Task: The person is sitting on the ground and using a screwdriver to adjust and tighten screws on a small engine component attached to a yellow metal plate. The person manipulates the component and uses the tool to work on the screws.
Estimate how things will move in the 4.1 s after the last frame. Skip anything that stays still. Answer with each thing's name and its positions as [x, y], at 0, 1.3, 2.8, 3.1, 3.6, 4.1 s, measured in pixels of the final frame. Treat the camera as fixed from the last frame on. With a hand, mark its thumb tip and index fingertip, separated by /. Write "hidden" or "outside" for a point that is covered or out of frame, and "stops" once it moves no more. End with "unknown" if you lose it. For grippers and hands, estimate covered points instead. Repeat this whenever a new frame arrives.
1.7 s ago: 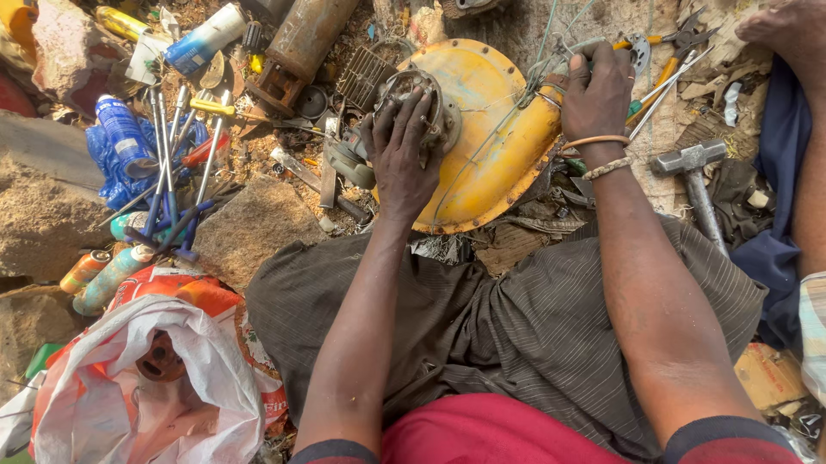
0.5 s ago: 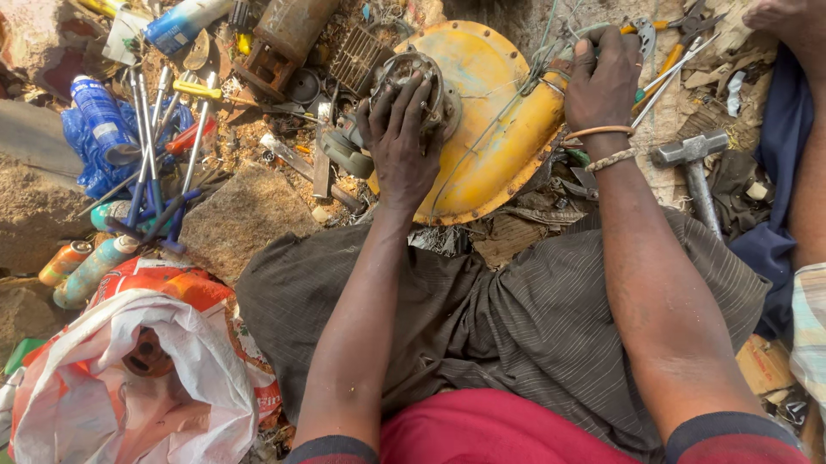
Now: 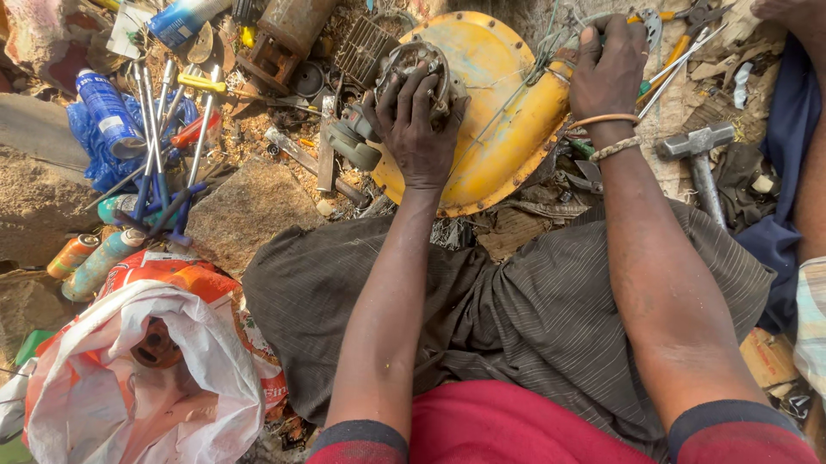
left hand: [462, 98]/[430, 77] [442, 127]/[435, 126] [140, 383]/[136, 386] [149, 349]/[145, 348] [153, 354]/[144, 356] [346, 139]/[307, 111]
right hand: [587, 31]/[597, 36] [577, 34]/[587, 39] [587, 32]/[596, 37] [588, 37]/[600, 35] [608, 31]/[617, 31] [587, 52]/[582, 71]

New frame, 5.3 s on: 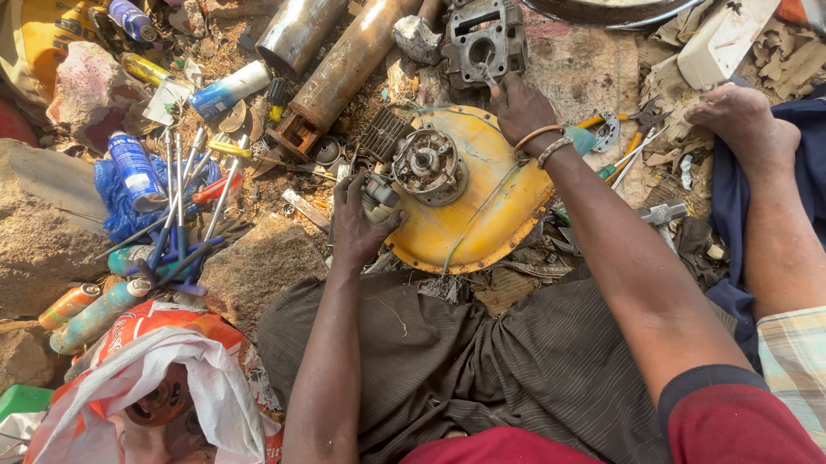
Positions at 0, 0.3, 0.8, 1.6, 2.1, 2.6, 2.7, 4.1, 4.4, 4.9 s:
yellow blower housing with small engine: [462, 188] [460, 188] [456, 188] [465, 186] [470, 187] [470, 187] [468, 190] [479, 186] [449, 193] [423, 194]
green-handled screwdriver: [613, 166] [613, 166] [613, 166] [613, 166] [613, 166] [613, 166] [613, 166] [648, 130] [452, 194] [376, 203]
small silver wrench: hidden hidden hidden hidden hidden [674, 163] [743, 166] [628, 192] stops
thin green cord: [493, 88] [517, 89] [538, 187] [529, 164] [521, 153] [511, 138] [511, 138] [511, 138] [511, 138] hidden
left hand: [407, 217]/[362, 173] [384, 191]/[342, 160] [370, 167]/[365, 167] [393, 211]/[350, 210] [373, 225]/[392, 222] [373, 223]/[393, 217] [380, 226]/[392, 219] [373, 232]/[390, 224] [379, 238]/[383, 226] [408, 229]/[410, 213]
right hand: [487, 93]/[502, 98] [524, 102]/[529, 114] [524, 207]/[512, 215] [552, 168]/[539, 172] [553, 165]/[543, 174] [687, 149]/[671, 151] [755, 149]/[735, 149] [637, 111]/[638, 111] [498, 143]/[481, 160] [378, 159]/[384, 182]

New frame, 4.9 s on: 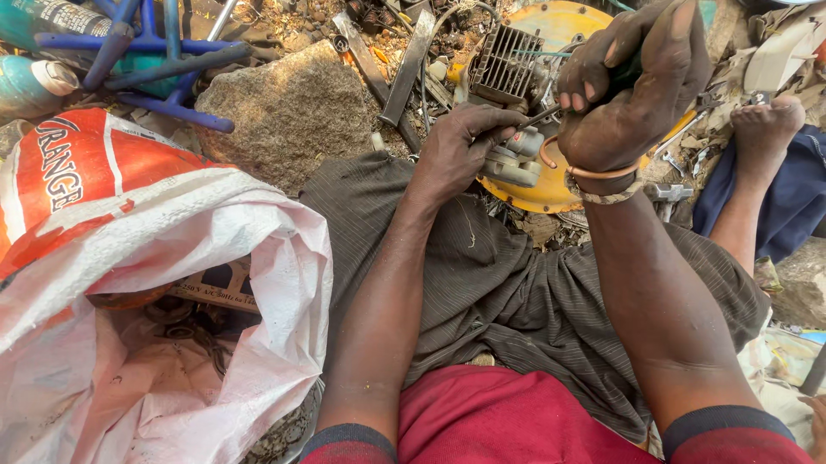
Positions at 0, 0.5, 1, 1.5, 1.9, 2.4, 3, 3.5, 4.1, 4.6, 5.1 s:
yellow blower housing with small engine: [555, 97] [551, 96] [543, 96] [556, 93] [546, 101] [583, 110] [568, 111] [556, 113] [558, 122] [562, 127] [563, 129]
green-handled screwdriver: [600, 90] [591, 98] [563, 113] [580, 107] [557, 90] [546, 89] [557, 96] [551, 117] [548, 115] [542, 104] [537, 98]
left hand: [512, 133]/[522, 114] [515, 135]/[521, 119] [513, 137]/[520, 120] [494, 183]/[481, 136] [511, 183]/[493, 116] [519, 122]/[516, 104] [516, 130]/[524, 111] [514, 135]/[525, 112] [509, 135]/[514, 113] [508, 127]/[513, 105] [507, 123]/[516, 102]
right hand: [698, 30]/[623, 66] [674, 57]/[605, 85] [633, 61]/[591, 89] [650, 64]/[611, 83] [606, 52]/[560, 103] [512, 116]/[521, 77] [526, 114]/[544, 76] [624, 57]/[575, 69] [562, 62]/[544, 110] [555, 100]/[578, 68] [546, 112]/[550, 55]

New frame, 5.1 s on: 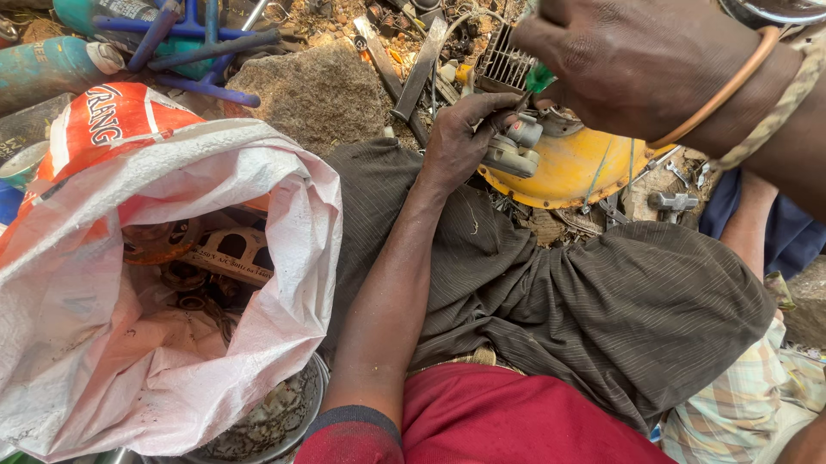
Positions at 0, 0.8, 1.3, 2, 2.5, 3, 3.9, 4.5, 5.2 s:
yellow blower housing with small engine: [565, 122] [573, 106] [577, 106] [576, 106] [585, 107] [578, 103] [604, 112] [603, 114] [597, 112]
green-handled screwdriver: [538, 81] [541, 87] [545, 69] [535, 95] [537, 82] [628, 115] [777, 140] [790, 143] [786, 141]
left hand: [512, 118]/[520, 98] [524, 122]/[522, 106] [520, 121]/[510, 104] [508, 140]/[498, 123] [502, 135]/[494, 124] [499, 129]/[489, 122] [491, 122]/[478, 113] [491, 121]/[476, 109] [482, 124]/[469, 116]
right hand: [546, 90]/[549, 37] [522, 103]/[538, 55] [514, 104]/[516, 85] [511, 111]/[518, 95] [510, 119]/[521, 93] [585, 119]/[585, 113] [710, 138]/[725, 131] [720, 141]/[739, 136] [715, 140]/[734, 134]

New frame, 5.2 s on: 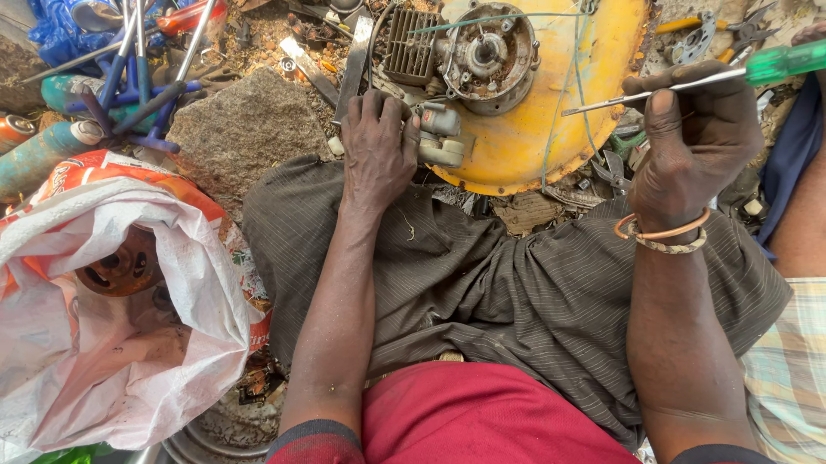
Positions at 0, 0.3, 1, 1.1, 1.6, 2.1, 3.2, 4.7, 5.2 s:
green-handled screwdriver: [751, 70] [744, 71] [742, 71] [742, 70] [726, 71] [710, 71] [640, 101] [552, 149] [548, 150]
left hand: [416, 116]/[403, 111] [424, 114]/[404, 106] [422, 113]/[408, 106] [423, 112]/[407, 110] [413, 109]/[396, 113] [227, 231]/[209, 239] [446, 182]/[409, 117] [463, 120]/[414, 69] [451, 131]/[417, 74]
right hand: [656, 87]/[680, 75] [650, 89]/[675, 74] [649, 91]/[673, 79] [650, 89]/[668, 79] [640, 91]/[659, 79] [630, 91]/[648, 79] [608, 87]/[625, 80] [573, 157]/[569, 148] [553, 150]/[543, 150]

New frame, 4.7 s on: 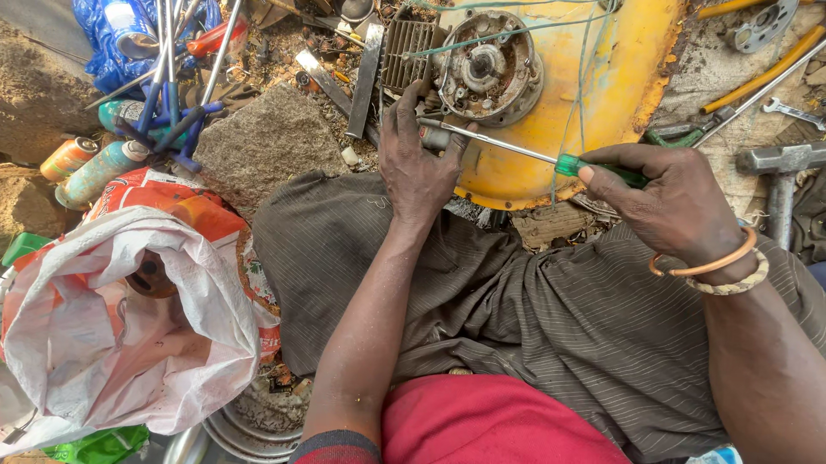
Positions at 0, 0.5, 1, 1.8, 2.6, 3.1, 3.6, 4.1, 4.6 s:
yellow blower housing with small engine: [527, 88] [521, 90] [516, 88] [522, 109] [520, 104] [524, 104] stops
green-handled screwdriver: [565, 164] [564, 162] [571, 133] [562, 128] [564, 116] [565, 110] [563, 117] stops
left hand: [472, 130]/[417, 82] [463, 141]/[420, 86] [457, 133]/[415, 85] [434, 121]/[407, 81] [437, 116]/[435, 97] [442, 122]/[435, 101] [448, 121]/[432, 102] [455, 125]/[438, 107] [453, 124]/[438, 111]
right hand: [588, 174]/[586, 161] [567, 164]/[561, 161] [572, 144]/[579, 117] [585, 143]/[613, 114] [574, 107]/[608, 85] [539, 114]/[567, 99] [528, 120]/[563, 90] [523, 111]/[563, 82] [522, 114]/[560, 82]

